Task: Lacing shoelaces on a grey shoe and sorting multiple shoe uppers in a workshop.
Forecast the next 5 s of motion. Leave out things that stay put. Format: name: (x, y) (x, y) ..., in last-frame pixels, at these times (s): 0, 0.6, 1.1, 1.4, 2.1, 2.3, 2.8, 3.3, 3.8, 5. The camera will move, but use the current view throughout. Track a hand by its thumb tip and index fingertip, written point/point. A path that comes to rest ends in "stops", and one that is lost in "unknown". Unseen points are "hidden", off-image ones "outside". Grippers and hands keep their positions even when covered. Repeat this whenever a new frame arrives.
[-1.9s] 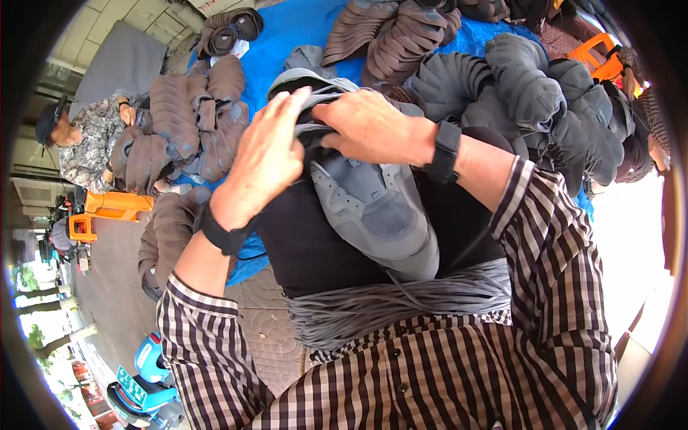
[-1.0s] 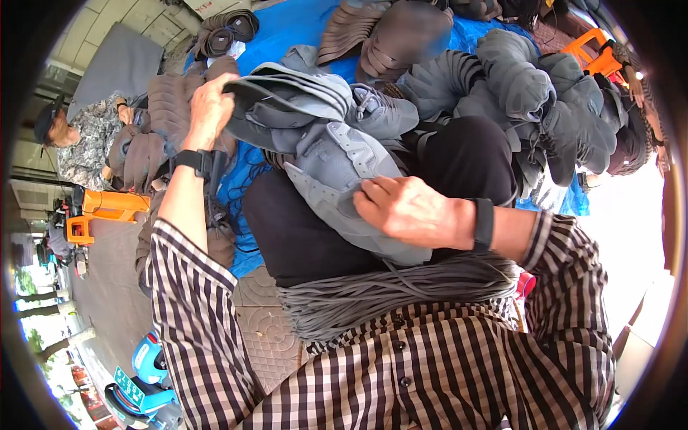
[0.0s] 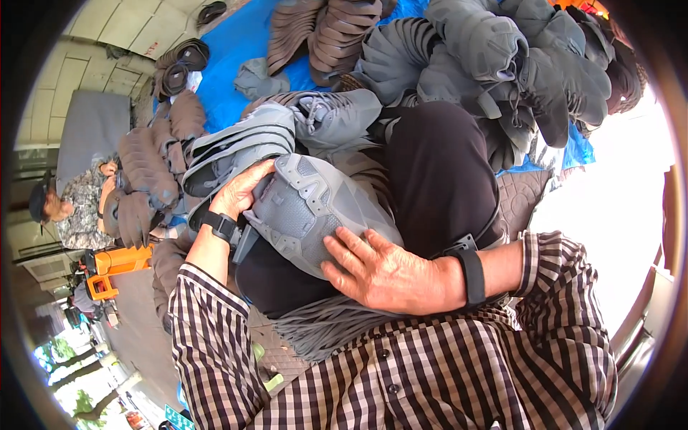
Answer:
stack of grey shoe uppers: (301, 188) (293, 212) (268, 259) (239, 257) (278, 211) (293, 179) (287, 170) (291, 176) (303, 194) (298, 199)
left hand: (275, 159)/(285, 159) (227, 193)/(239, 176) (196, 308)/(199, 276) (203, 307)/(201, 285) (227, 185)/(239, 159) (263, 150)/(275, 126) (270, 142)/(280, 122) (270, 142)/(291, 122) (295, 160)/(316, 137) (303, 202)/(275, 165)
right hand: (359, 283)/(331, 259) (420, 160)/(407, 142) (333, 99)/(335, 96) (321, 38)/(326, 31) (321, 148)/(325, 142) (372, 152)/(373, 145) (384, 186)/(387, 170) (376, 234)/(366, 224) (383, 214)/(354, 185) (361, 253)/(348, 237)

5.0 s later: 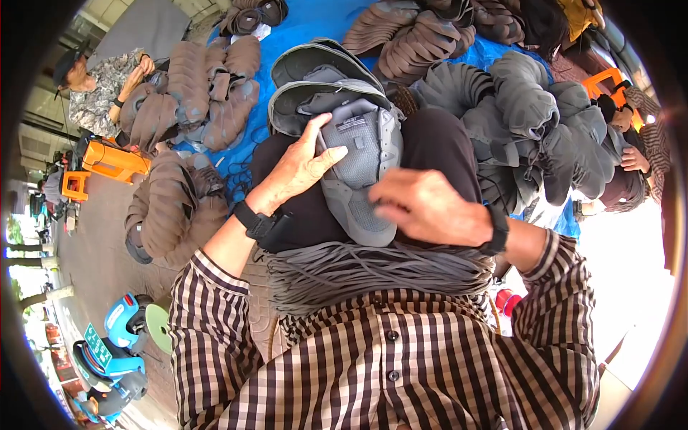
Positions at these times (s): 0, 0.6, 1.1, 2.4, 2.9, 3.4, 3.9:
stack of grey shoe uppers: (353, 145) (339, 146) (337, 152) (354, 148) stops
grey shoelace: hidden hidden hidden (392, 256) (368, 249) (333, 232) (339, 229)
left hand: (348, 154)/(329, 119) (339, 170)/(319, 124) (323, 168)/(322, 128) (349, 263)/(363, 249) (323, 243)/(325, 241) (79, 254)/(73, 247) (107, 300)/(104, 297)
right hand: (384, 216)/(379, 196) (350, 170)/(332, 123) (344, 171)/(333, 126) (421, 267)/(422, 256) (407, 267)/(409, 262) (539, 238)/(537, 235) (574, 158)/(573, 149)

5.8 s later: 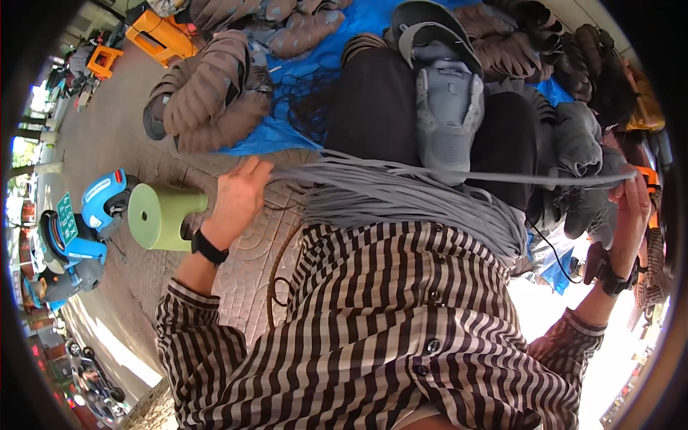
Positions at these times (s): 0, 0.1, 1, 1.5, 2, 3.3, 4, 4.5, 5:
grey shoelace: (484, 177) (479, 159) (590, 115) (501, 130) (531, 159) (435, 129) (451, 159) (441, 153) (437, 157)
bundle of grey shoelaces: (403, 199) (409, 199) (439, 205) (415, 207) (423, 224) stops
left hand: (263, 183)/(267, 169) (273, 191)/(277, 175) (309, 154)/(327, 133) (287, 190)/(293, 174) (359, 138)/(367, 79) (378, 100)/(390, 89) (445, 147)/(443, 152) (406, 150)/(415, 132) (406, 164)/(426, 135)
right hand: (628, 172)/(617, 165) (622, 166)/(611, 162) (621, 109)/(604, 123) (533, 106)/(529, 88) (556, 136)/(551, 112) (478, 135)/(484, 135) (473, 160)/(469, 141) (466, 143)/(464, 130) (463, 146)/(462, 139)

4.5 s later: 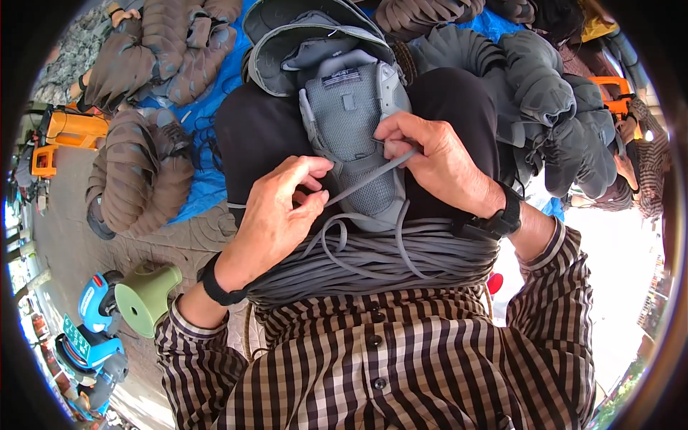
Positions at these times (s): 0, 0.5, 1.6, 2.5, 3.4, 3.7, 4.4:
left hand: (325, 194)/(329, 167) (331, 205)/(343, 165) stops
right hand: (397, 151)/(389, 139) (393, 157)/(390, 151) (392, 161)/(388, 153) (389, 163)/(385, 156) (392, 165)/(390, 158) (390, 162)/(388, 156) (390, 161)/(385, 154)

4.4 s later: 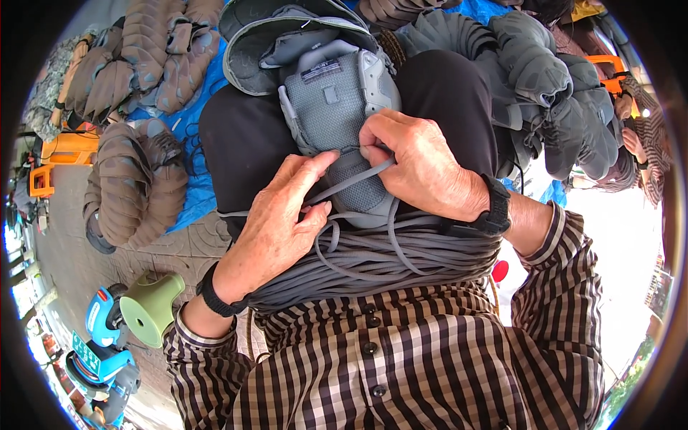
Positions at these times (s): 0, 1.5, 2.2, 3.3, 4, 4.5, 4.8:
stack of grey shoe uppers: (331, 101) (329, 86) (330, 91) (326, 97) (334, 98) stops
grey shoelace: (350, 182) (358, 185) (359, 166) (333, 148) (357, 144) (355, 149) (355, 152)
left hand: (323, 205)/(336, 157) (341, 158)/(335, 153) (289, 180)/(286, 173) (286, 175)/(289, 152) (187, 229)/(183, 212) (142, 232)/(135, 213) (127, 248)/(125, 248)
right hand: (381, 152)/(376, 144) (378, 166)/(365, 155) (436, 302)/(434, 287) (393, 136)/(389, 123) (583, 104)/(580, 93) (616, 122)/(615, 115) (626, 135)/(628, 130)

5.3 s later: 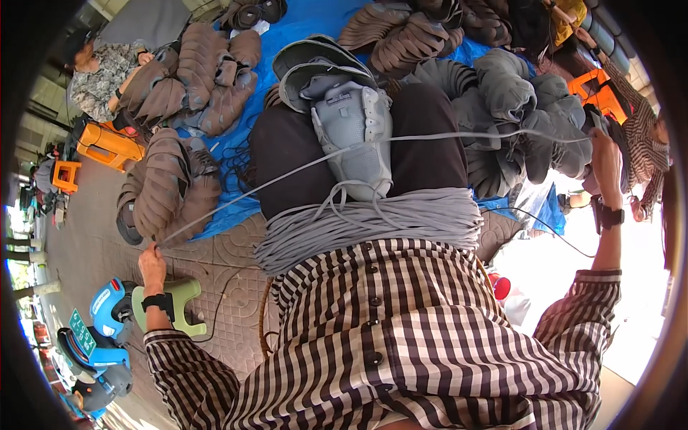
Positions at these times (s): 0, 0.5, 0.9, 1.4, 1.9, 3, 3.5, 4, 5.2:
left hand: (157, 250)/(156, 248) (149, 268)/(145, 264) (140, 281)/(138, 274) (153, 253)/(153, 248) (151, 263)/(150, 258) (332, 156)/(332, 156) (333, 157)/(332, 153) (335, 158)/(334, 148) (330, 162)/(331, 157)
right hand: (593, 136)/(591, 131) (594, 133)/(590, 118) (617, 152)/(616, 151) (644, 180)/(642, 176) (637, 172)/(636, 166) (389, 141)/(382, 140) (379, 144)/(369, 135) (380, 142)/(371, 133) (388, 133)/(379, 135)

